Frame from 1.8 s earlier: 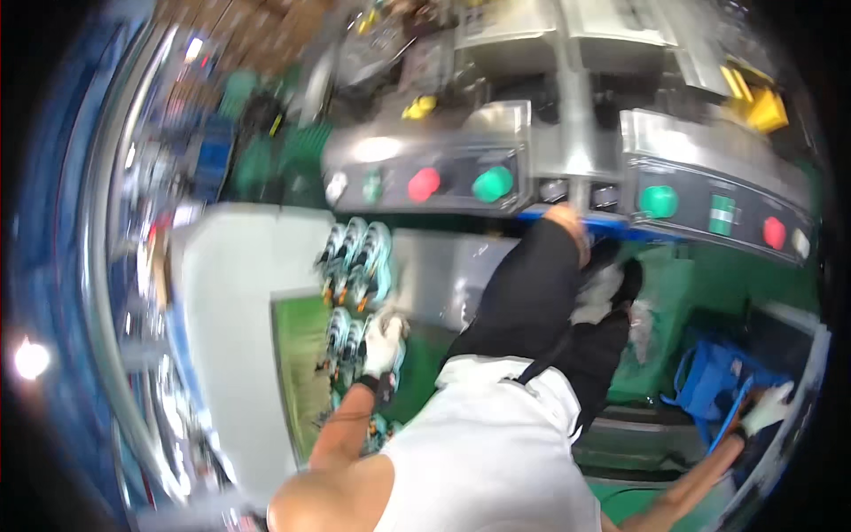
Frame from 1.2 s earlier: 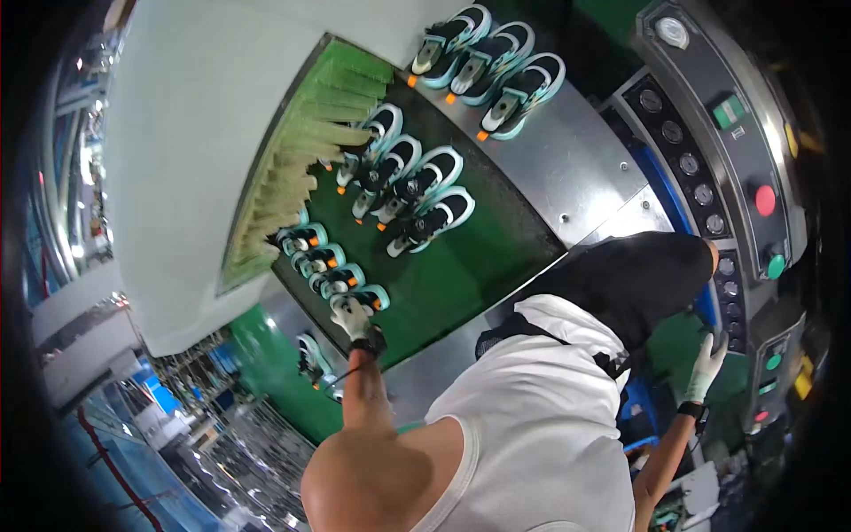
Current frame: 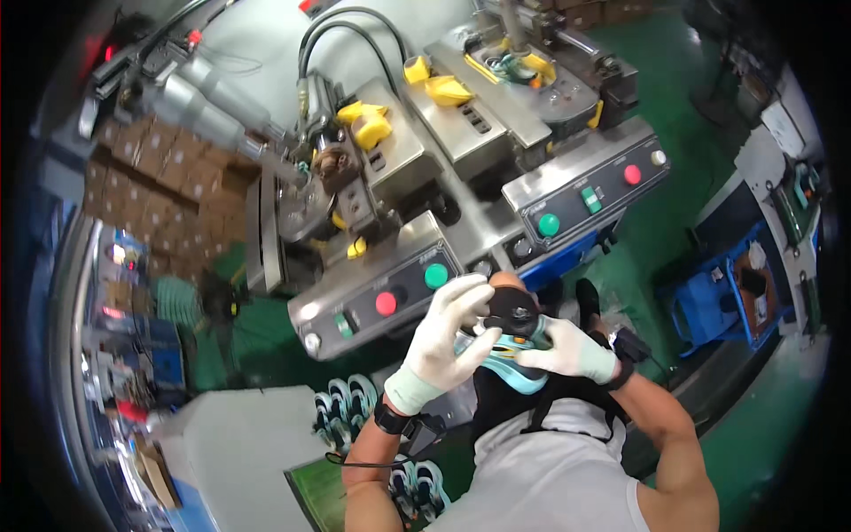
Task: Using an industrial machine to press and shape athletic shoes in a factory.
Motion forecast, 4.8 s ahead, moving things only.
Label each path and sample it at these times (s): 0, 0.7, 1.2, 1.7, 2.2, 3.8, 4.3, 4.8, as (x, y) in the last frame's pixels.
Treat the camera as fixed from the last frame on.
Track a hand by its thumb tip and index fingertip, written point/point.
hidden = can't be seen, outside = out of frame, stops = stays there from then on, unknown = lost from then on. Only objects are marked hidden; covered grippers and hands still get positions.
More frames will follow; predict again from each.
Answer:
black and turquoise sneaker: (509, 339) (629, 305) (635, 289) (570, 88) (514, 85) hidden hidden hidden
black and turquoise sneaker: (512, 66) (524, 81) (508, 75) (525, 216) (493, 318) hidden hidden hidden
black and turquoise sneaker: (432, 485) (432, 485) (432, 485) (432, 485) (432, 485) (432, 485) (432, 485) (448, 475)
left hand: (479, 326)/(481, 293) (506, 89)/(502, 68) (489, 60)/(490, 52) (484, 273)/(498, 245) (493, 367)/(496, 342) (503, 363)/(505, 354) (386, 488)/(381, 492) (463, 487)/(442, 486)
right hand: (518, 361)/(511, 332) (654, 323)/(631, 317) (658, 304)/(637, 297) (591, 99)/(590, 96) (507, 86)/(517, 82) (762, 275)/(768, 277) (677, 308)/(673, 309) (536, 301)/(531, 290)

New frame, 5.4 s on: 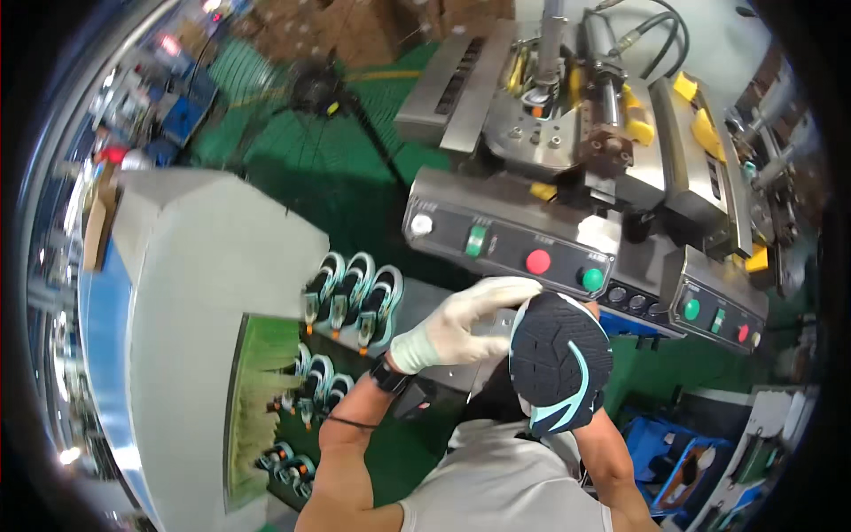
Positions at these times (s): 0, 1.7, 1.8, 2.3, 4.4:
black and turquoise sneaker: (558, 362) (562, 107) (559, 96) (561, 106) hidden
black and turquoise sneaker: (537, 93) (415, 331) (417, 333) (435, 342) hidden
left hand: (513, 350)/(533, 294) (410, 347)/(395, 327) (415, 351)/(398, 331) (434, 361)/(418, 336) (319, 417)/(311, 411)
right hand: (561, 335)/(534, 310) (587, 134)/(577, 127) (574, 110)/(565, 107) (558, 109)/(560, 109) (709, 432)/(705, 440)

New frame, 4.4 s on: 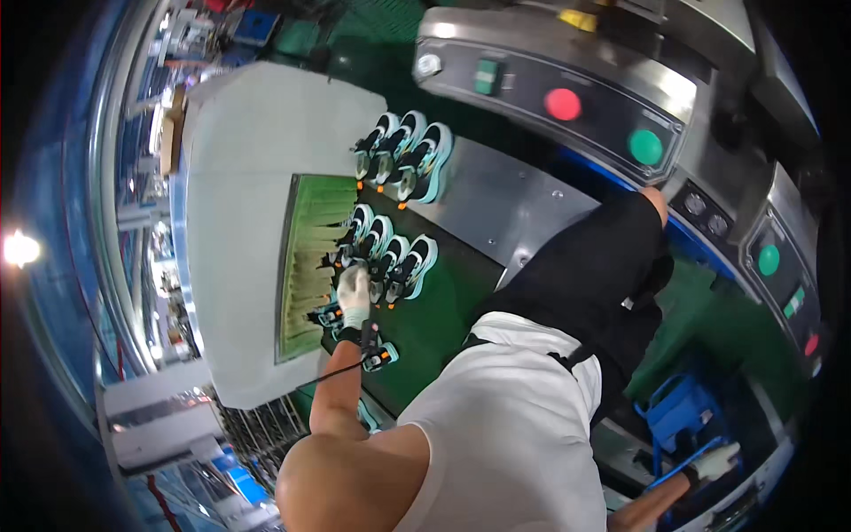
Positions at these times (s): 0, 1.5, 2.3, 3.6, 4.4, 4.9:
black and turquoise sneaker: hidden hidden hidden (596, 267) (610, 266) (681, 480)
black and turquoise sneaker: (380, 355) (532, 227) (690, 399) hidden hidden hidden
left hand: (362, 271)/(358, 266) (535, 247)/(544, 234) unknown
right hand: (736, 445)/(729, 451) (532, 279)/(558, 237) (666, 432)/(674, 383) unknown

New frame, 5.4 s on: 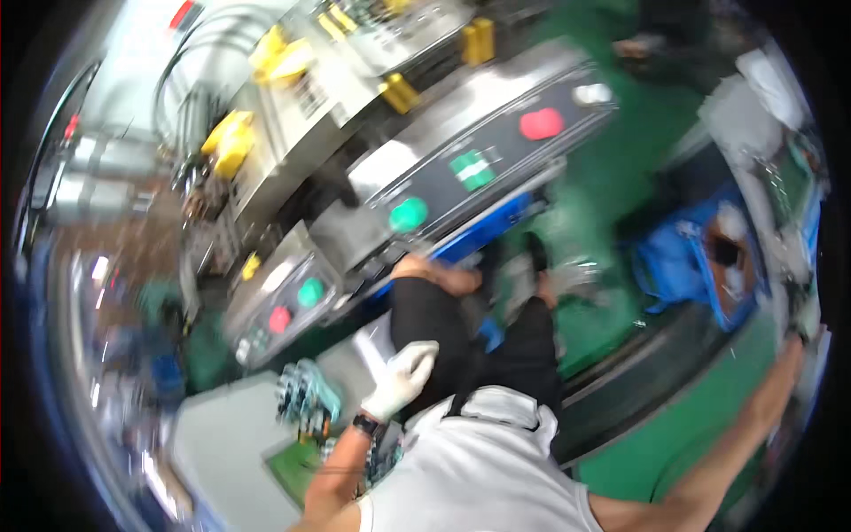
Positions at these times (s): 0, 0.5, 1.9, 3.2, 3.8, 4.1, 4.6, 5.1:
black and turquoise sneaker: (172, 214) (172, 214) (172, 214) (196, 270) (336, 390) (337, 391) (339, 391) (343, 377)
black and turquoise sneaker: hidden (389, 452) (472, 322) (434, 301) (206, 212) (254, 166) (228, 194) (228, 194)
left hand: (430, 359)/(434, 348) (345, 463)/(343, 464) (202, 278)/(191, 261) (188, 290)/(179, 281) (369, 396)/(341, 389) (371, 398)/(344, 389) (362, 391)/(342, 384) (358, 380)/(344, 368)

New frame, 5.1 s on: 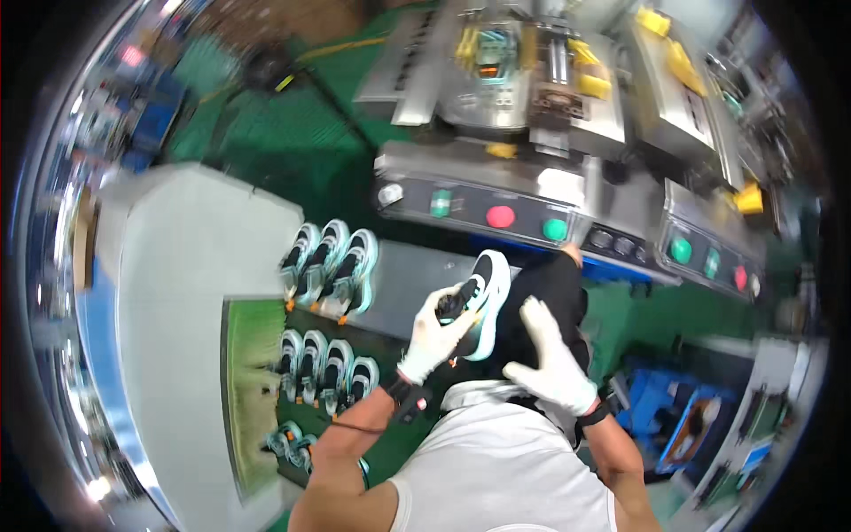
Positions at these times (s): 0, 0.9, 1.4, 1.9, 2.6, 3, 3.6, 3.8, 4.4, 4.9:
black and turquoise sneaker: (477, 305) (770, 411) hidden hidden hidden hidden hidden hidden hidden hidden
black and turquoise sneaker: (733, 99) (733, 99) (733, 99) (733, 99) (733, 99) (733, 99) (733, 99) (733, 99) (679, 129) (741, 190)
black and turquoise sneaker: (322, 462) (322, 462) (322, 462) (322, 462) (379, 437) (429, 367) (667, 378) (673, 375) (661, 346) (706, 307)
left hand: (471, 314)/(457, 291) (566, 349)/(570, 339) (496, 305)/(496, 297) (320, 478)/(317, 482) (402, 435)/(389, 432) (455, 347)/(454, 327) (680, 233)/(693, 204) (692, 188)/(695, 161) (681, 108)/(681, 105) (699, 140)/(713, 132)
right hand: (510, 366)/(527, 303) (770, 406)/(762, 420) (707, 382)/(708, 380) (593, 288)/(594, 268) (558, 276)/(547, 252) (494, 360)/(487, 316) (637, 393)/(632, 366) (644, 397)/(635, 368) (650, 378)/(631, 368) (692, 332)/(685, 317)

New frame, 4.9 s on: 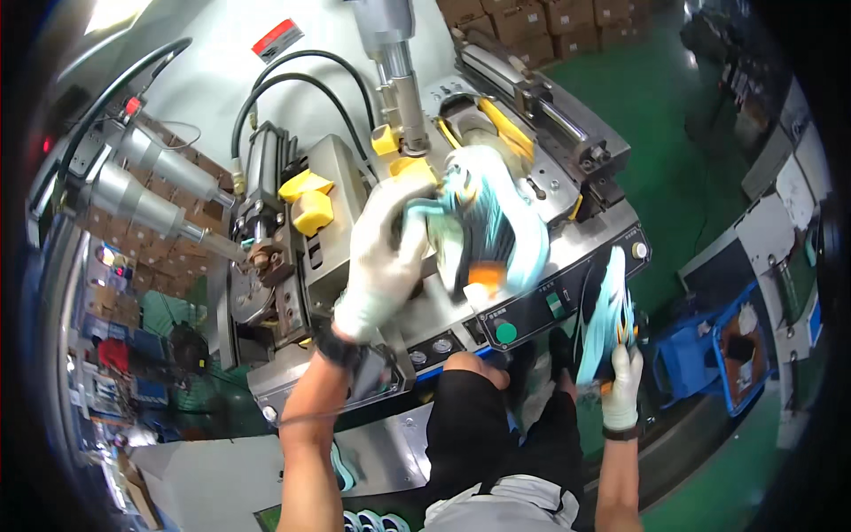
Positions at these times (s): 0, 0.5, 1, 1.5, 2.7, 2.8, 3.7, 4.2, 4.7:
black and turquoise sneaker: (487, 223) (454, 444) (451, 440) (476, 447) hidden hidden hidden hidden hidden
black and turquoise sneaker: hidden (249, 265) (249, 265) (249, 265) (249, 265) (249, 265) (249, 265) (287, 266) (280, 266)
black and turquoise sneaker: (609, 319) (489, 148) (477, 145) stops
black and turquoise sneaker: outside outside outside outside outside outside (478, 406) (570, 390) (569, 416)
left hand: (417, 218)/(426, 188) (445, 455)/(449, 436) (445, 450)/(445, 431) (462, 439)/(466, 424) (326, 517)/(327, 515) (338, 528)/(335, 526) (340, 481)/(322, 439) (291, 272)/(281, 262) (274, 252)/(261, 245)
right hand: (618, 347)/(610, 329) (485, 145)/(495, 132) (482, 265)/(485, 217) (522, 465)/(521, 403) unknown

